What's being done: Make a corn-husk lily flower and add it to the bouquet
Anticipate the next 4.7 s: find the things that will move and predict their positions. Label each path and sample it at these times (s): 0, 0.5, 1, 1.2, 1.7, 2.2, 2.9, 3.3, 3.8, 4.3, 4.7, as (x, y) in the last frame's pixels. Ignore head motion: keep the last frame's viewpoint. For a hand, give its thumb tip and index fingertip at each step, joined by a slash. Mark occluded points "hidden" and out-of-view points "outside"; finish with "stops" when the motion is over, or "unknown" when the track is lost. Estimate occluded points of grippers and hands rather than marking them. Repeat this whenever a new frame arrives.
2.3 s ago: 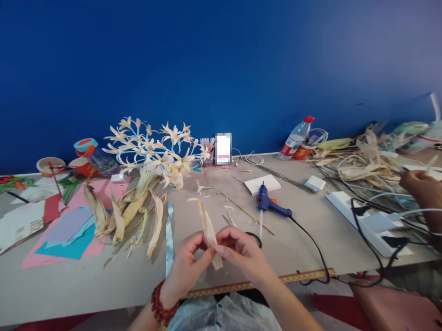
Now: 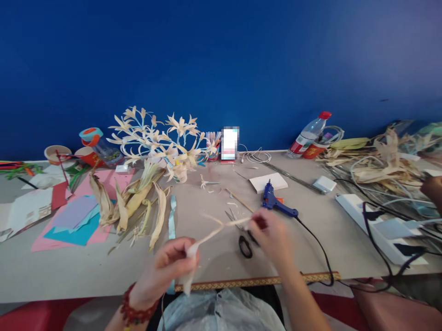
wide pale corn husk piece: (193, 252) (182, 208) (186, 195) stops
narrow corn husk strip: (237, 222) (264, 219) (252, 221) (244, 222) (239, 221) (224, 216) (230, 218) (242, 230) (244, 226) (239, 231) (256, 218)
thin wooden stick: (245, 205) (245, 205) (245, 205) (245, 205) (245, 205) (247, 209) (279, 191) (228, 235) (223, 238) stops
left hand: (194, 253)/(190, 261) (179, 215)/(180, 208) (181, 204)/(181, 199) (188, 209)/(189, 204) (219, 240)/(216, 249) (210, 232)/(211, 234) (210, 233)/(210, 230) (219, 240)/(219, 228) (220, 243)/(220, 252) stops
right hand: (253, 223)/(254, 225) (258, 229)/(261, 235) (244, 233)/(249, 241) (237, 238)/(242, 246) (232, 235)/(231, 240) (252, 211)/(253, 213) (271, 198)/(268, 191) (229, 238)/(227, 250) (223, 240)/(224, 255) (224, 242)/(223, 259) (221, 243)/(221, 258)

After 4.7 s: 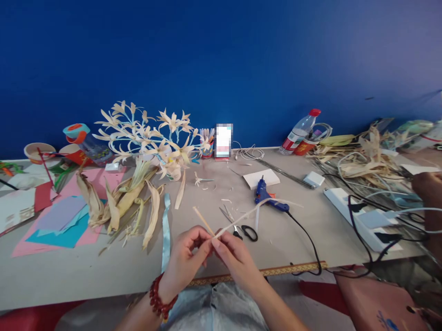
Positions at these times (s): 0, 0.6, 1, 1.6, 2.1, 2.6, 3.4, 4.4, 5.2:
narrow corn husk strip: (249, 212) (219, 218) (235, 231) (210, 217) (221, 217) (204, 224) (236, 212) (223, 202) (210, 203)
thin wooden stick: (213, 234) (214, 239) (212, 240) (211, 244) (209, 243) (212, 242) (202, 230) (203, 224) (213, 236)
left hand: (212, 238)/(211, 247) (211, 244)/(210, 255) (209, 243)/(208, 253) (210, 250)/(210, 260) (210, 249)/(207, 258) (211, 246)/(208, 252) (203, 232)/(201, 240) (205, 229)/(206, 232) (203, 231)/(202, 234)
right hand: (215, 239)/(215, 254) (218, 240)/(221, 259) (217, 245)/(215, 260) (215, 247)/(221, 267) (213, 250)/(209, 266) (216, 243)/(219, 265) (209, 233)/(213, 255) (207, 227)/(213, 247) (213, 225)/(220, 250)

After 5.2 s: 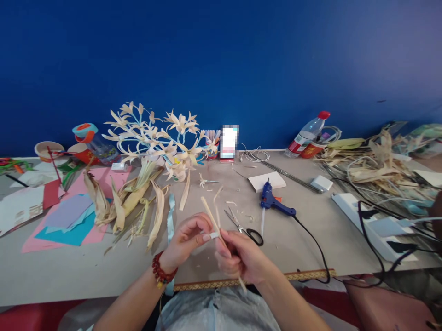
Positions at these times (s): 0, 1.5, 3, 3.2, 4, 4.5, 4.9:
narrow corn husk strip: (216, 206) (223, 198) (232, 204) (220, 201) (219, 210) (222, 232) (217, 223)
thin wooden stick: (222, 241) (214, 228) (211, 225) (214, 226) (218, 236) (232, 239) (212, 229)
right hand: (220, 229)/(227, 255) (215, 228)/(218, 248) (213, 228)/(215, 243) (215, 227)/(220, 244) (218, 228)/(223, 248) (229, 227)/(237, 251) (214, 231)/(219, 251)

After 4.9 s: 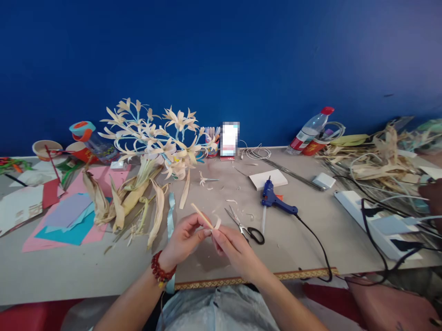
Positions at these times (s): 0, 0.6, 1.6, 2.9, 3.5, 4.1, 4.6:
narrow corn husk strip: (218, 222) (225, 234) (223, 222) (232, 235) (212, 215) (216, 232) (215, 237)
thin wooden stick: (212, 228) (237, 238) (214, 227) (255, 241) (252, 199) (246, 204) (246, 204)
left hand: (211, 230)/(209, 233) (210, 230)/(208, 233) (210, 229)/(208, 231) (211, 232)/(209, 235) (202, 225)/(201, 226) (210, 236)/(210, 226) (209, 235)/(215, 237)
right hand: (215, 231)/(220, 250) (237, 229)/(245, 254) (214, 231)/(213, 243) (254, 231)/(261, 258) (254, 207)/(251, 195) (226, 231)/(215, 229) (223, 235)/(217, 237)

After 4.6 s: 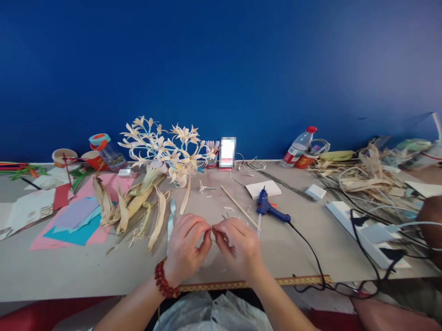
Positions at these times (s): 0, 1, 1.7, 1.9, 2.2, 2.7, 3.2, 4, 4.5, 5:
narrow corn husk strip: (212, 234) (211, 229) (216, 228) (217, 228) (220, 227) (214, 224) (214, 228) (216, 231) (222, 229) (210, 227)
left hand: (207, 232)/(212, 233) (199, 233)/(207, 227) (207, 232)/(214, 223) (209, 230)/(215, 232) (204, 229)/(210, 221) (199, 221)/(205, 219) (209, 230)/(215, 232) (203, 232)/(207, 238) (199, 232)/(203, 239) (198, 232)/(201, 238)
right hand: (219, 231)/(214, 233) (226, 235)/(222, 237) (225, 232)/(223, 235) (226, 233)/(223, 235) (229, 233)/(226, 234) (227, 232)/(225, 234) (220, 232)/(216, 229) (217, 233)/(212, 223) (232, 229)/(226, 227) (224, 228)/(217, 228)

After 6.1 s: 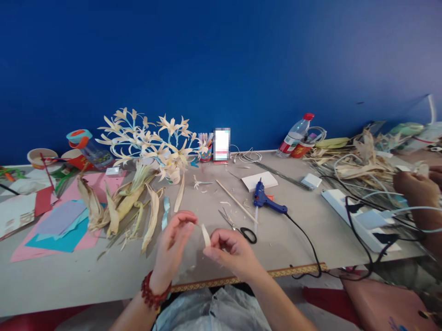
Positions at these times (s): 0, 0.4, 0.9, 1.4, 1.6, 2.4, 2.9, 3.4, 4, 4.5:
narrow corn husk strip: (206, 235) (201, 235) (202, 226) (205, 224) (208, 222) (210, 227) (208, 232) (200, 241) (195, 247) (196, 248)
black-handled scissors: (236, 229) (236, 229) (236, 230) (235, 232) (227, 242) (220, 243) (223, 243) (215, 249) (217, 254) (219, 252)
left hand: (192, 226)/(197, 221) (198, 223)/(196, 232) (198, 224)/(200, 235) (201, 226)/(204, 233) (204, 226)/(207, 231) (210, 231)/(211, 238) (207, 230)/(208, 239) (200, 229)/(197, 233) (201, 232)/(197, 234) (202, 232)/(199, 233)
right hand: (205, 251)/(216, 255) (204, 256)/(211, 262) (243, 239)/(245, 236) (238, 242)/(241, 242) (232, 257)/(232, 257) (225, 261)/(227, 261) (229, 261)/(230, 260) (229, 272)/(228, 263) (227, 272)/(231, 266) (227, 273)/(232, 265)

